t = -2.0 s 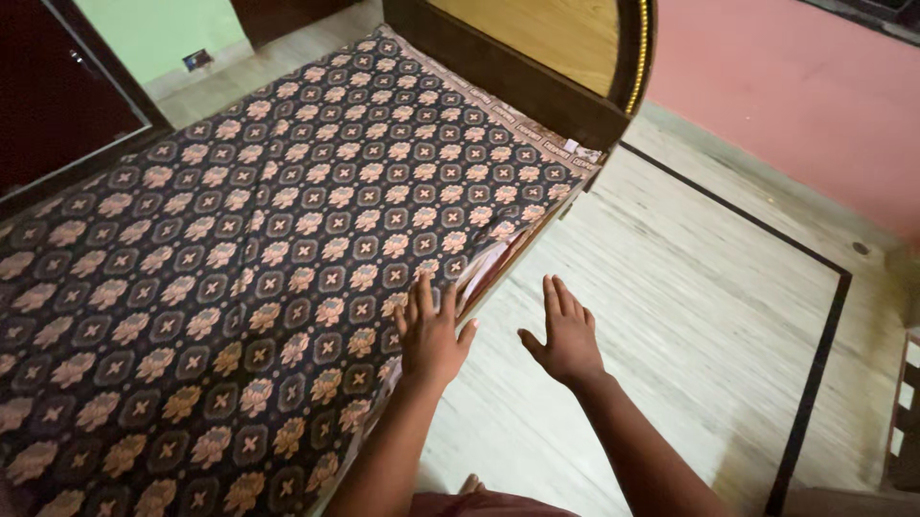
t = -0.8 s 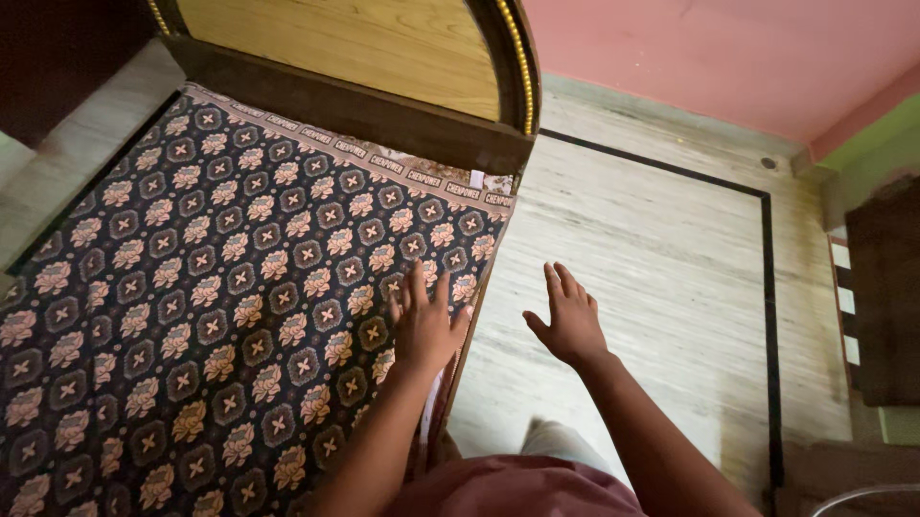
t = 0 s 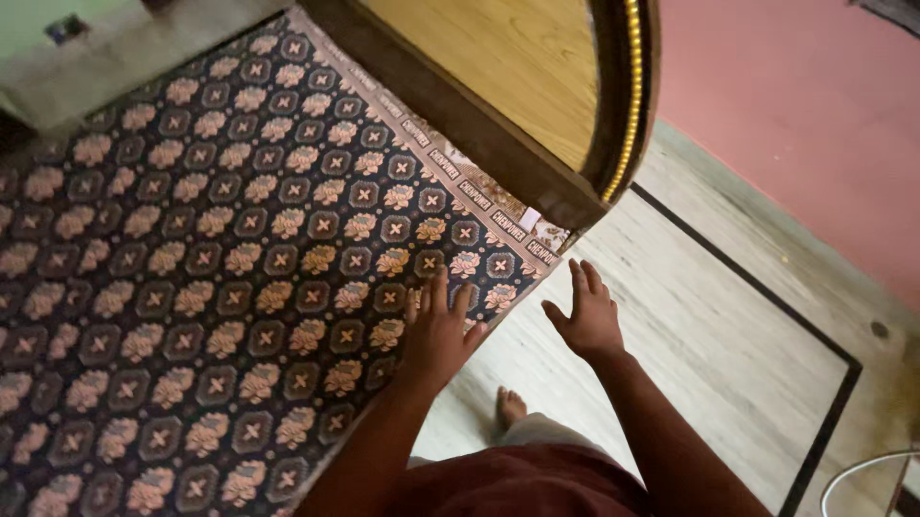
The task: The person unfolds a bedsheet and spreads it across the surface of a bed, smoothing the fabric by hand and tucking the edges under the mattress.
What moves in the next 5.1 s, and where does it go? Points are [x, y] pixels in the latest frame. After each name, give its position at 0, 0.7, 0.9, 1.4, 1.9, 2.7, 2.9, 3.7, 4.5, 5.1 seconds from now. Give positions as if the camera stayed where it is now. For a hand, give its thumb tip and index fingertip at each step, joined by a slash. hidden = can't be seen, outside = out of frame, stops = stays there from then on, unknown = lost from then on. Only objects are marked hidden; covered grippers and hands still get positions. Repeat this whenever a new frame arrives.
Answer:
dark floral bedsheet: [237, 273] [237, 273] [237, 273] [341, 318] [339, 332] [334, 346] [334, 348] [292, 396] [242, 457] [301, 413]
left hand: [482, 324]/[464, 282] [484, 327]/[473, 307] [481, 344]/[467, 328] [482, 331]/[479, 328] [421, 387]/[415, 376] outside outside outside outside/[294, 515] [371, 454]/[356, 441]
right hand: [545, 306]/[576, 261] [511, 313]/[501, 281] [501, 325]/[481, 296] [522, 298]/[516, 297] [538, 300]/[525, 284] [537, 286]/[524, 282] [545, 285]/[541, 280] [372, 460]/[350, 441] [350, 491]/[327, 472] [431, 409]/[429, 372]

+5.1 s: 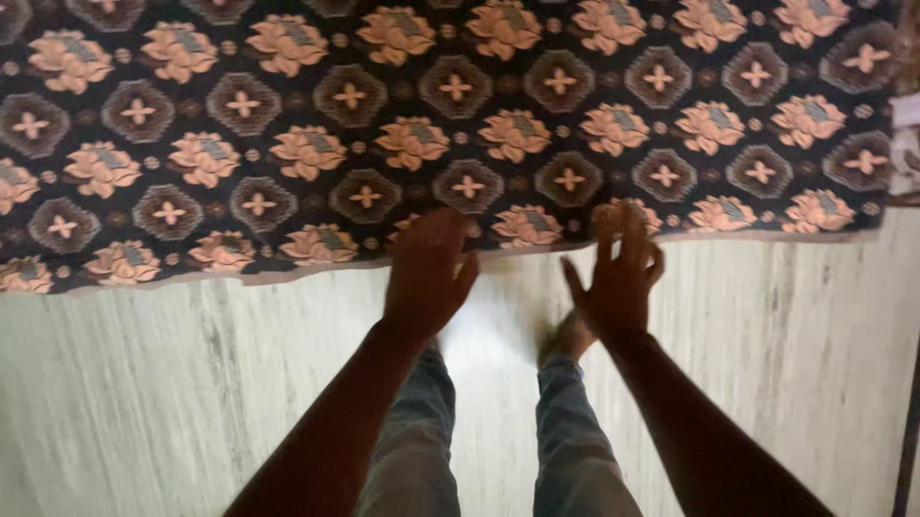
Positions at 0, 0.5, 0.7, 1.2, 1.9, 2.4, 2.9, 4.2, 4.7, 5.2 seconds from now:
dark floral bedsheet: [417, 122] [698, 142] [721, 140] [771, 112] hidden hidden hidden hidden hidden hidden
left hand: [475, 259]/[468, 226] [717, 268]/[747, 210] [747, 258]/[784, 206] [786, 231]/[794, 220] [692, 242]/[703, 178] [673, 235]/[664, 170] [625, 248]/[611, 148] outside/[587, 408] outside outside
right hand: [566, 263]/[608, 215] [854, 215]/[881, 225] [864, 207]/[860, 216] [910, 216]/[907, 211] [765, 240]/[828, 177] [711, 224]/[783, 164] [681, 247]/[788, 166] unknown

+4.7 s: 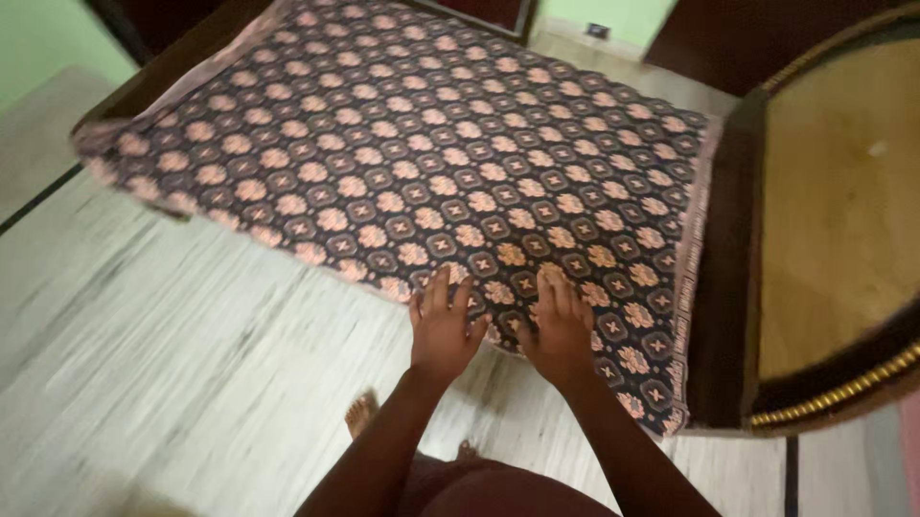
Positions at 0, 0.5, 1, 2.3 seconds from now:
left hand: [486, 319]/[467, 277] [421, 363]/[387, 327] [319, 504]/[270, 476] outside
right hand: [518, 325]/[544, 273] [459, 357]/[469, 298] [371, 478]/[367, 412] outside

